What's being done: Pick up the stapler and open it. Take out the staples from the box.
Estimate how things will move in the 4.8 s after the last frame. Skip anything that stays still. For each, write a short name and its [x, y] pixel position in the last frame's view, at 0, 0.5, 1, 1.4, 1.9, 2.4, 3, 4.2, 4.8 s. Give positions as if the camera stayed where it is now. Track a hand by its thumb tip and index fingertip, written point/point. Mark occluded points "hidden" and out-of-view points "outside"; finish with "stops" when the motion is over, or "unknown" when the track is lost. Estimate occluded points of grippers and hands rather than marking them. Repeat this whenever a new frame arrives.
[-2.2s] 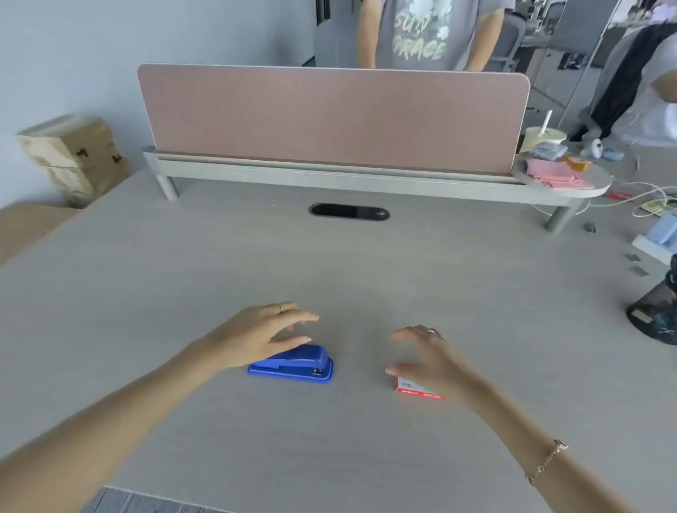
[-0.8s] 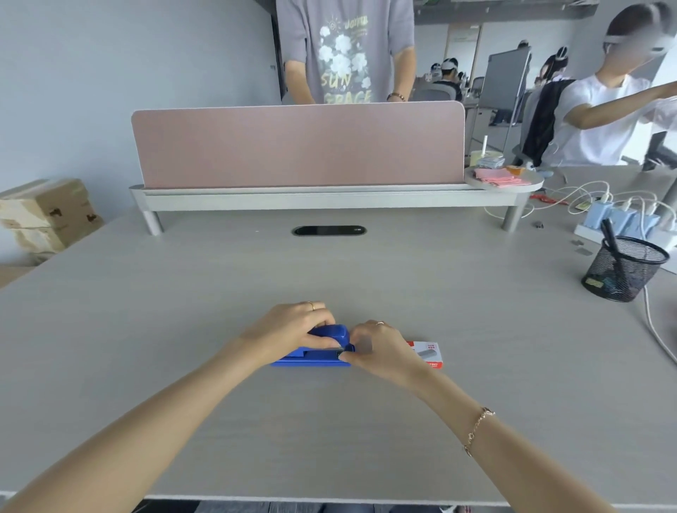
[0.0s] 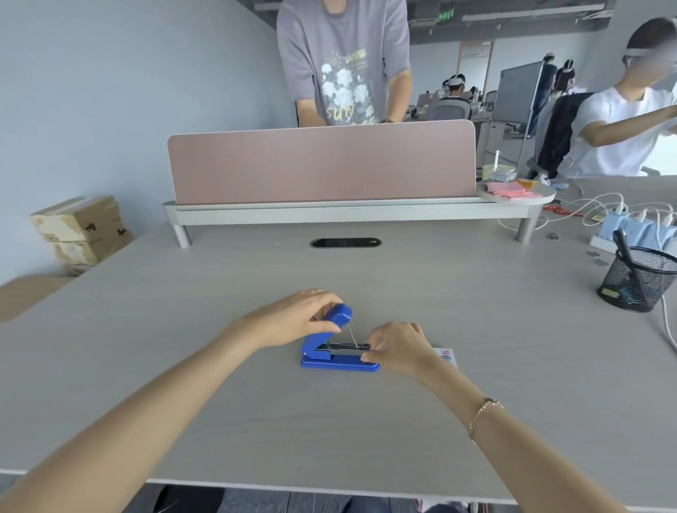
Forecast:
blue stapler: [333, 349] [312, 354] [307, 355] [310, 355] [313, 366] stops
red and white staple box: [445, 356] [445, 356] [445, 356] [445, 356] [445, 356] [440, 362] [459, 364] [451, 367] [457, 370]
left hand: [341, 326]/[340, 315] [262, 335]/[264, 323] [258, 365]/[260, 353] [257, 363]/[258, 352] [377, 350]/[374, 328] [418, 369]/[409, 346] [437, 371]/[428, 352] [402, 372]/[396, 349] [404, 370]/[399, 349]
right hand: [364, 349]/[371, 348] [361, 354]/[366, 352] [362, 354]/[367, 350] [362, 354]/[365, 350] [436, 356]/[439, 346] [464, 365]/[463, 351] stops

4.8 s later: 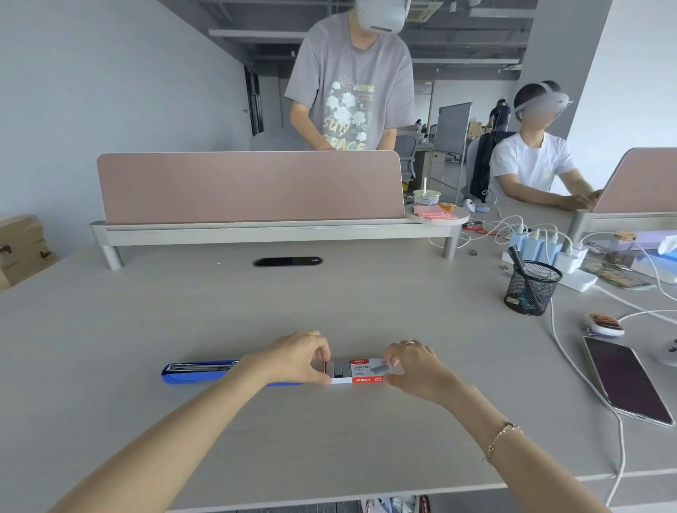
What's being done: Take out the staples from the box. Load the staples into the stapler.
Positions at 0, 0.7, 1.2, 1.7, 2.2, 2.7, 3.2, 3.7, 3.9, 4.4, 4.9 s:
blue stapler: [222, 372] [222, 372] [222, 372] [222, 372] [222, 372] [222, 372] [222, 372] [222, 372] [222, 372] [210, 371] [204, 375]
red and white staple box: [362, 371] [359, 374] [345, 372] stops
strip of staples: [337, 368] [333, 369] [325, 350] [310, 354] [299, 356] [282, 351] [285, 358] [283, 359] [282, 361] hidden hidden
left hand: [331, 380]/[327, 360] [331, 363]/[322, 365] [321, 334]/[318, 343] [305, 337]/[304, 346] [295, 344]/[289, 353] [276, 355]/[275, 350] [279, 363]/[277, 358] [274, 364]/[274, 358] [246, 371]/[249, 354] [187, 385]/[192, 374] [175, 366]/[181, 349]
right hand: [386, 372]/[385, 356] [383, 375]/[385, 354] [332, 359]/[338, 343] [318, 357]/[322, 349] [308, 355]/[309, 349] [293, 349]/[291, 343] [295, 353]/[293, 349] [292, 357]/[292, 352] [293, 369]/[296, 358] [293, 378]/[294, 368] [293, 379]/[293, 369]

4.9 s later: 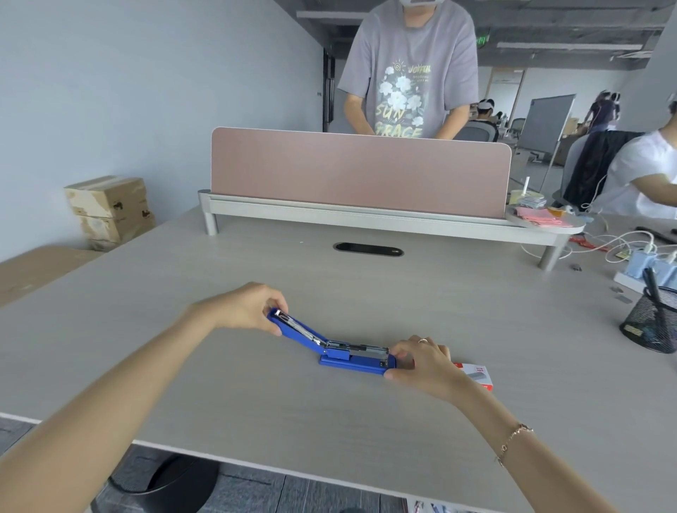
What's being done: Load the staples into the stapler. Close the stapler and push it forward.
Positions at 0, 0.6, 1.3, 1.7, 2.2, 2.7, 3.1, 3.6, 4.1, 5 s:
blue stapler: [338, 353] [365, 350] [384, 349] [379, 352] [370, 356] [363, 364] [367, 353] [386, 292] [394, 244] [391, 219]
left hand: [277, 335]/[283, 320] [356, 323]/[355, 313] [362, 351]/[365, 337] [349, 349]/[351, 342] [349, 351]/[352, 344] [341, 353]/[345, 342] [338, 355]/[344, 346] [355, 320]/[360, 313] [368, 281]/[371, 276] [366, 254]/[369, 251]
right hand: [386, 370]/[387, 359] [387, 369]/[386, 358] [385, 361]/[391, 358] [383, 341]/[382, 332] [384, 347]/[384, 340] [384, 364]/[389, 345] [383, 364]/[392, 355] [392, 326]/[400, 317] [397, 286]/[404, 280] [392, 258]/[395, 255]

